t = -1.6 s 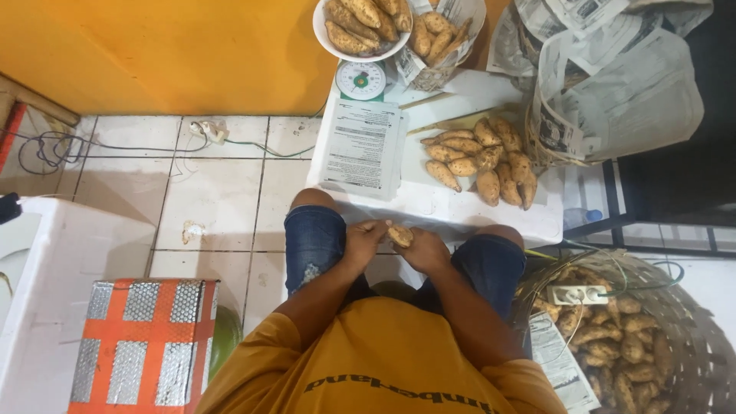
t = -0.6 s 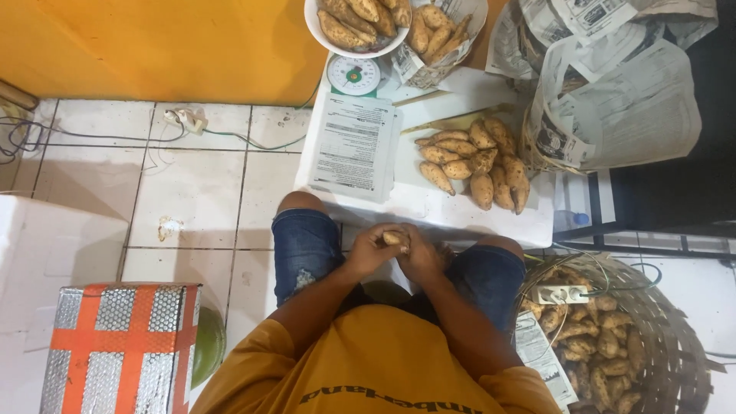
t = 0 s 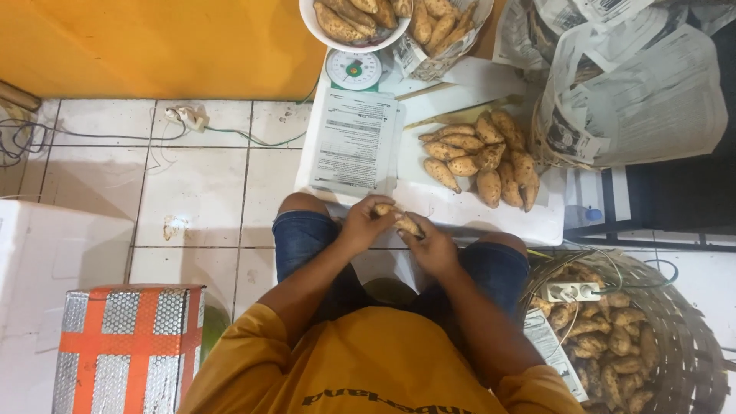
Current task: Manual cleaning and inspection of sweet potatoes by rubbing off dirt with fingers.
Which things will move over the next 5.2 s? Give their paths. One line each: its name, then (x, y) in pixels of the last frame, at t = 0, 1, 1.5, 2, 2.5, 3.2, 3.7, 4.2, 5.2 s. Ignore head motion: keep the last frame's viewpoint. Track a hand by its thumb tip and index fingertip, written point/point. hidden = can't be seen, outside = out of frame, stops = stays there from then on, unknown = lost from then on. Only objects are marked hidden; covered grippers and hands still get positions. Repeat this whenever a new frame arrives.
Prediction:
left hand: (395, 215)/(392, 202) (400, 216)/(399, 206) (408, 224)/(406, 215) (404, 220)/(405, 216) (409, 225)/(409, 218) (406, 218)/(405, 212) (383, 197)/(385, 196) (380, 194)/(384, 192) (397, 201)/(404, 215)
right hand: (403, 234)/(408, 214) (423, 208)/(423, 206) (421, 205)/(418, 223) (408, 213)/(407, 211) (414, 204)/(415, 215) (414, 204)/(419, 212) (401, 218)/(403, 217) (394, 225)/(402, 216) (404, 214)/(405, 203)

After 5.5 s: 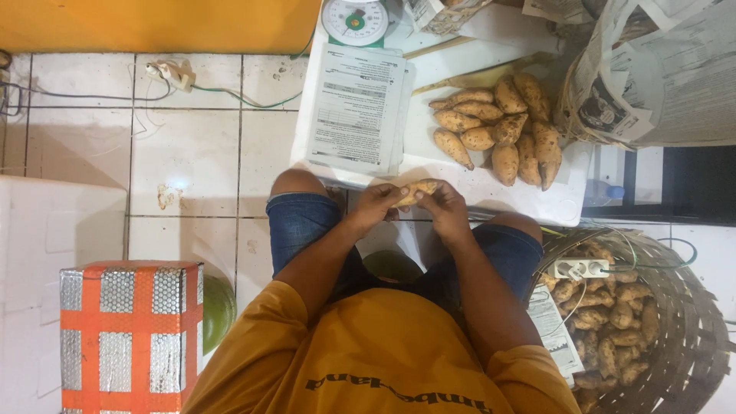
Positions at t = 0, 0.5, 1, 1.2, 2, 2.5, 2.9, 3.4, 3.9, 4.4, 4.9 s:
left hand: (407, 189)/(405, 199) (393, 179)/(391, 174) (381, 173)/(383, 174) (379, 170)/(383, 175) (396, 182)/(384, 171) (385, 181)/(386, 175) (383, 176)/(386, 174) (402, 190)/(403, 185) (408, 197)/(406, 190) (408, 197)/(406, 195) (403, 189)/(406, 193)
right hand: (415, 194)/(421, 183) (416, 192)/(426, 179) (412, 196)/(422, 183) (416, 193)/(424, 181) (413, 192)/(420, 181) (423, 189)/(425, 178) (419, 193)/(424, 176) (426, 185)/(424, 186) (432, 182)/(426, 183) (435, 177)/(426, 183) (425, 184)/(426, 173)

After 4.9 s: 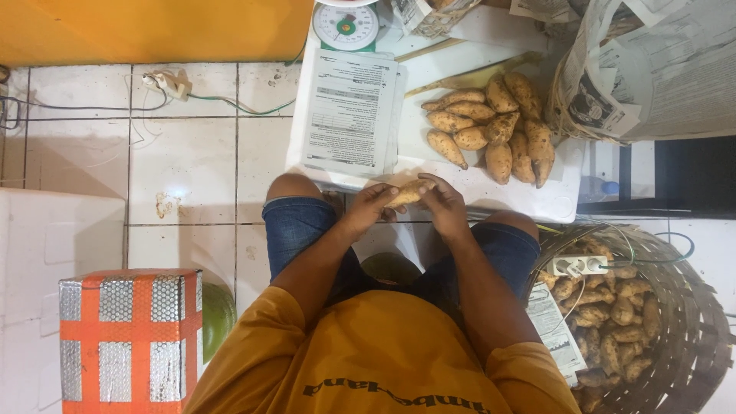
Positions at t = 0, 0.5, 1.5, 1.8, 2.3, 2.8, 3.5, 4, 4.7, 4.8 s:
small tan sweet potato: (408, 193) (410, 195) (415, 207) (417, 206) (423, 198) (432, 199) (455, 98) (454, 80) (431, 80) (428, 83)
left hand: (398, 191)/(402, 194) (403, 197)/(403, 200) (408, 211)/(406, 203) (411, 210)/(409, 203) (415, 200)/(413, 194) (422, 199)/(420, 187) (438, 104)/(435, 94) (441, 88)/(434, 90) (438, 82)/(431, 78) (435, 79)/(429, 79)
right hand: (420, 185)/(420, 174) (419, 187)/(422, 188) (423, 204)/(428, 207) (424, 201)/(430, 207) (428, 209)/(441, 187) (440, 212)/(448, 189) (472, 99)/(484, 72) (472, 67)/(473, 58) (448, 60)/(447, 51) (449, 58)/(442, 50)

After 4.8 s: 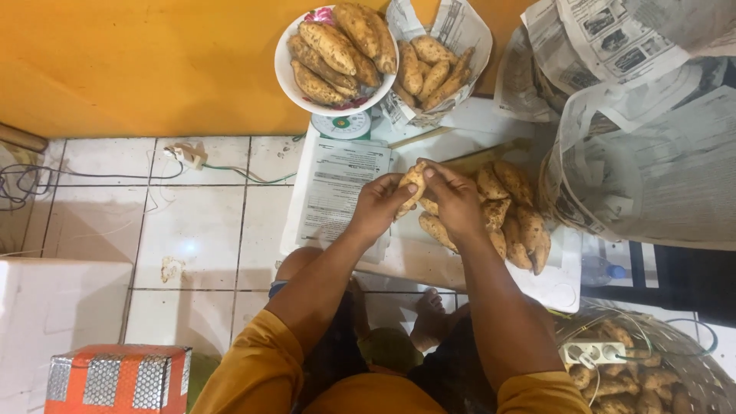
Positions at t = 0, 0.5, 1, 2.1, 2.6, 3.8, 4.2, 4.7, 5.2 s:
small tan sweet potato: (411, 187) (411, 187) (408, 193) (416, 181) (403, 183) (411, 177) (430, 176) (429, 190) (435, 185)
left hand: (416, 185)/(413, 182) (410, 176)/(419, 182) (408, 172)/(417, 192) (415, 181)/(407, 160) (388, 162)/(394, 155) (388, 159)/(391, 152) (398, 167)/(400, 165) (405, 178)/(407, 174) (410, 176)/(410, 171)
right hand: (429, 169)/(423, 158) (411, 188)/(416, 160) (411, 184)/(414, 170) (415, 191)/(424, 181) (401, 194)/(408, 189) (421, 189)/(415, 185) (444, 173)/(442, 168) (441, 166)/(430, 185) (438, 179)/(445, 174)

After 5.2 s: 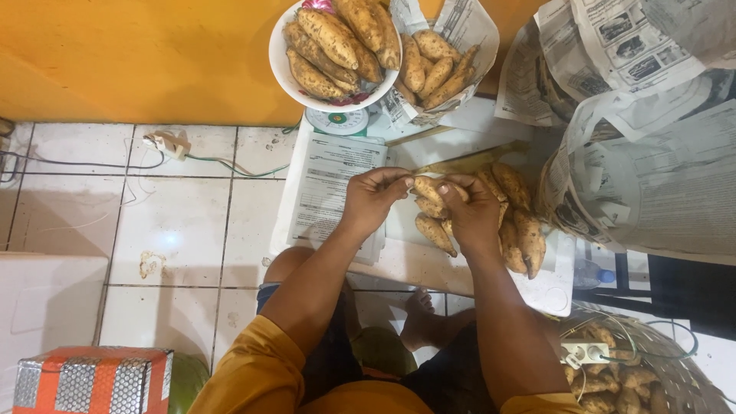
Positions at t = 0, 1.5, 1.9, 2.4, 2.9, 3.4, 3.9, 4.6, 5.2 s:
left hand: (411, 181)/(411, 175) (404, 178)/(405, 170) (411, 180)/(410, 167) (426, 204)/(417, 185) (432, 209)/(427, 190) (427, 201)/(428, 195) (426, 191)/(435, 207) (422, 195)/(434, 209) (428, 195)/(432, 204)
right hand: (440, 185)/(447, 179) (451, 184)/(445, 179) (441, 187)/(455, 165) (453, 181)/(459, 168) (442, 183)/(447, 166) (439, 184)/(445, 164) (429, 205)/(458, 157) (440, 185)/(452, 156) (450, 182)/(457, 158)

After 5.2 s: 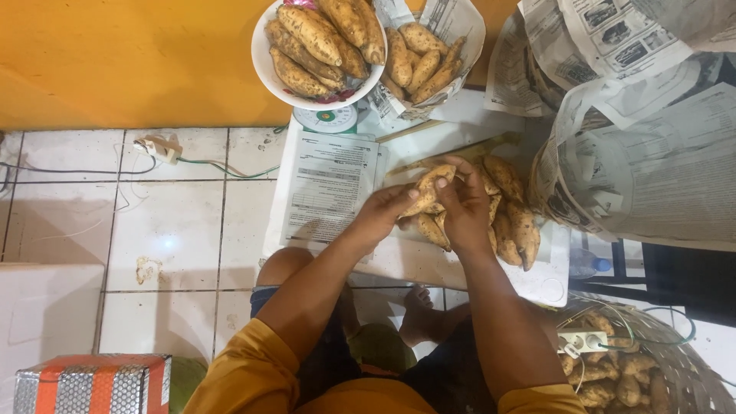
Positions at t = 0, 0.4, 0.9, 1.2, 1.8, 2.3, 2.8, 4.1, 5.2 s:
left hand: (420, 191)/(425, 200) (421, 193)/(428, 193) (413, 187)/(422, 197) (417, 186)/(426, 202) (425, 193)/(429, 194) (409, 181)/(420, 203) (415, 188)/(424, 205) (404, 180)/(411, 205) (409, 184)/(415, 211)
right hand: (440, 177)/(447, 153) (437, 177)/(441, 150) (414, 199)/(438, 152) (425, 184)/(438, 155) (440, 173)/(438, 158) (420, 194)/(440, 152) (438, 175)/(441, 160) (407, 205)/(425, 166) (420, 186)/(420, 179)

